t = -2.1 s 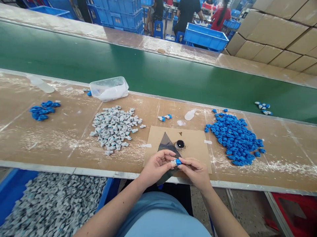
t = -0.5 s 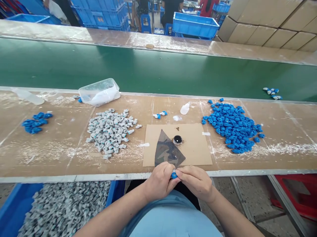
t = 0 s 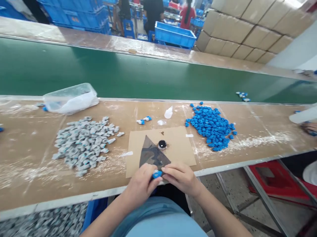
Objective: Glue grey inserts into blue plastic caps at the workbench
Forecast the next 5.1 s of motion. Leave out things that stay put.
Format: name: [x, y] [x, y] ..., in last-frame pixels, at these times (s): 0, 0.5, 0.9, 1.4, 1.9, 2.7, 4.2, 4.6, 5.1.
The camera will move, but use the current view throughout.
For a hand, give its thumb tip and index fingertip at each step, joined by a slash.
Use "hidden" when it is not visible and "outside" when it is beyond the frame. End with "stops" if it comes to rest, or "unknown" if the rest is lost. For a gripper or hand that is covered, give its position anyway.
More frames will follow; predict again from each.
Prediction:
blue plastic cap: [157, 174] [145, 133] [140, 128] stops
grey insert: [149, 155] [141, 137] [136, 126] stops
blue plastic cap: hidden [209, 142] [208, 141] [178, 145] [169, 144] [160, 158] [152, 123] stops
grey insert: hidden hidden hidden [123, 135] [145, 159] [153, 161] [150, 122] stops
blue plastic cap: hidden hidden hidden hidden hidden hidden [206, 144] [198, 143] [172, 147]
grey insert: hidden hidden hidden hidden hidden hidden hidden [117, 138] [140, 151]
left hand: [159, 176]/[158, 174] [145, 133]/[142, 132] [136, 129]/[135, 124] [126, 138]/[129, 137] [151, 159]/[150, 158] [157, 163]/[156, 157] [132, 140]/[134, 134] [113, 142]/[120, 139] [141, 152]/[139, 150]
right hand: [170, 175]/[165, 170] [206, 140]/[208, 140] [207, 141]/[207, 138] [177, 148]/[176, 144] [170, 147]/[164, 144] [162, 162]/[157, 158] [205, 144]/[203, 141] [196, 143]/[196, 140] [175, 149]/[170, 144]

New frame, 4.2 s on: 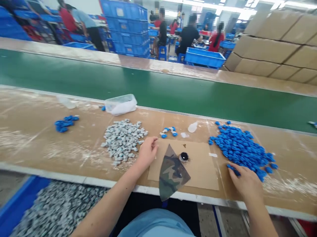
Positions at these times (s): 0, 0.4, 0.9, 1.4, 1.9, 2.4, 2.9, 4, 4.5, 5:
blue plastic cap: [230, 167] [220, 164] [193, 161] [186, 157] [186, 159] [179, 170] [182, 176] [163, 135] stops
grey insert: hidden [141, 141] [161, 158] [169, 164] [171, 165] [175, 171] [179, 177] [160, 134] stops
blue plastic cap: hidden hidden hidden hidden hidden hidden hidden [231, 171] [230, 168] [194, 161]
left hand: [155, 146]/[157, 140] [140, 144]/[145, 142] [163, 158]/[161, 156] [173, 166]/[170, 163] [174, 167]/[173, 163] [178, 173]/[178, 166] [180, 178]/[182, 172] [161, 140]/[161, 134] [145, 135]/[149, 134] [149, 139]/[151, 138]
right hand: [228, 167]/[226, 164] [218, 163]/[217, 160] [195, 164]/[190, 157] [189, 160]/[186, 157] [189, 163]/[185, 159] [181, 174]/[178, 171] [184, 179]/[180, 178] [228, 168]/[226, 167] [222, 164]/[224, 167] [196, 163]/[192, 158]

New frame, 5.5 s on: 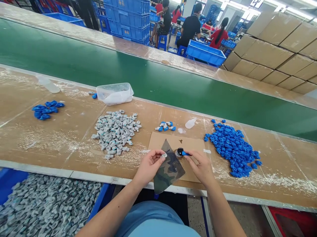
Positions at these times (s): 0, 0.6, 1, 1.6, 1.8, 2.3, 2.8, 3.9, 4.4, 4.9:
blue plastic cap: [184, 153] [179, 162] [177, 168] [177, 160] [165, 143] [160, 129] hidden hidden hidden hidden
grey insert: [164, 155] [174, 163] [173, 169] [173, 161] [162, 144] [156, 128] hidden hidden hidden hidden
blue plastic cap: hidden hidden hidden hidden [230, 157] [226, 156] [195, 156] [180, 161] [177, 166] [173, 153]
grey insert: hidden hidden hidden hidden hidden hidden [135, 117] [171, 160] [173, 168] [169, 154]
left hand: [167, 158]/[165, 155] [175, 166]/[172, 160] [177, 170]/[176, 163] [175, 162]/[175, 157] [165, 145]/[162, 140] [149, 133]/[152, 127] [139, 126]/[143, 126] [173, 160]/[171, 158] [178, 169]/[176, 167] [174, 156]/[171, 155]
right hand: [186, 155]/[182, 153] [181, 165]/[178, 160] [178, 171]/[176, 169] [197, 165]/[193, 161] [224, 157]/[223, 153] [222, 156]/[224, 154] [196, 159]/[193, 154] [182, 163]/[178, 158] [178, 169]/[175, 167] [201, 159]/[197, 156]

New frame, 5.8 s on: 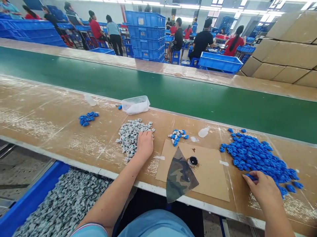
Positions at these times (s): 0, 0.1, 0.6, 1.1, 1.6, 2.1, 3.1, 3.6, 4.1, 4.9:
blue plastic cap: [250, 176] [249, 176] [206, 166] [197, 162] [194, 169] [190, 177] [175, 137] [167, 141] stops
grey insert: hidden hidden [165, 146] [178, 167] [184, 169] [186, 178] [171, 136] [168, 139] stops
blue plastic cap: hidden hidden hidden hidden hidden hidden [237, 168] [228, 170] [205, 168] [198, 162]
grey insert: hidden hidden hidden hidden hidden hidden hidden [145, 148] [154, 149] [178, 166]
left hand: [151, 139]/[154, 136] [152, 138]/[154, 137] [164, 147]/[165, 144] [180, 169]/[180, 165] [186, 173]/[185, 164] [190, 179]/[190, 171] [170, 139]/[170, 134] [143, 150]/[148, 148] [154, 151]/[155, 150] [182, 168]/[181, 165]
right hand: [243, 174]/[247, 176] [242, 174]/[246, 176] [207, 168]/[205, 164] [199, 165]/[195, 162] [196, 172]/[193, 167] [191, 180]/[189, 178] [233, 167]/[236, 168] [226, 172]/[227, 166] [206, 171]/[203, 165] [199, 164]/[196, 162]

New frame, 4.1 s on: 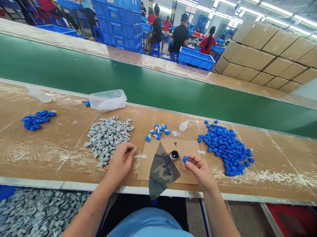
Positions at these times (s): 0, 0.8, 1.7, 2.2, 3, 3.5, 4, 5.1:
blue plastic cap: [185, 160] [179, 155] [172, 169] [173, 170] [152, 148] [149, 139] [149, 139] hidden
grey insert: [134, 149] [160, 162] [168, 171] [169, 172] [148, 149] hidden hidden hidden
blue plastic cap: hidden hidden hidden hidden [210, 150] [210, 155] [197, 156] [187, 161]
grey insert: hidden hidden hidden hidden hidden hidden [127, 140] [161, 162]
left hand: [133, 150]/[135, 149] [164, 164]/[163, 161] [170, 172]/[170, 163] [172, 174]/[173, 165] [152, 150]/[150, 145] [143, 146]/[145, 138] [126, 144]/[130, 142] [162, 165]/[166, 159]
right hand: [186, 162]/[184, 157] [180, 157]/[178, 155] [173, 173]/[171, 171] [174, 175]/[172, 171] [211, 153]/[209, 149] [207, 153]/[208, 153] [195, 160]/[195, 154] [185, 163]/[182, 159]

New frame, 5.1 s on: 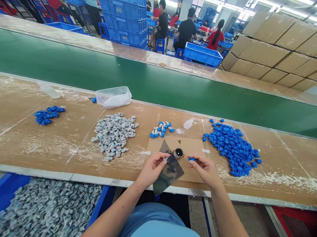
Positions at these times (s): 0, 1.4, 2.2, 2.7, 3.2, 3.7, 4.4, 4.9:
blue plastic cap: [191, 159] [177, 163] [178, 166] [158, 137] [152, 135] hidden hidden hidden
grey insert: [165, 159] [170, 163] [173, 167] [154, 137] hidden hidden hidden hidden
blue plastic cap: hidden hidden hidden [224, 154] [217, 153] [184, 154] [184, 157] [174, 167]
grey insert: hidden hidden hidden hidden [125, 149] [147, 154] [165, 160] [170, 168]
left hand: [166, 162]/[170, 157] [172, 165]/[171, 159] [175, 168]/[176, 160] [155, 141]/[158, 135] [122, 153]/[128, 150] [148, 155]/[150, 151] [166, 162]/[166, 159] [173, 170]/[173, 163]
right hand: [190, 161]/[187, 157] [180, 166]/[176, 161] [182, 169]/[179, 164] [221, 153]/[220, 153] [214, 153]/[216, 152] [185, 156]/[182, 154] [185, 159]/[182, 156] [175, 169]/[173, 168]

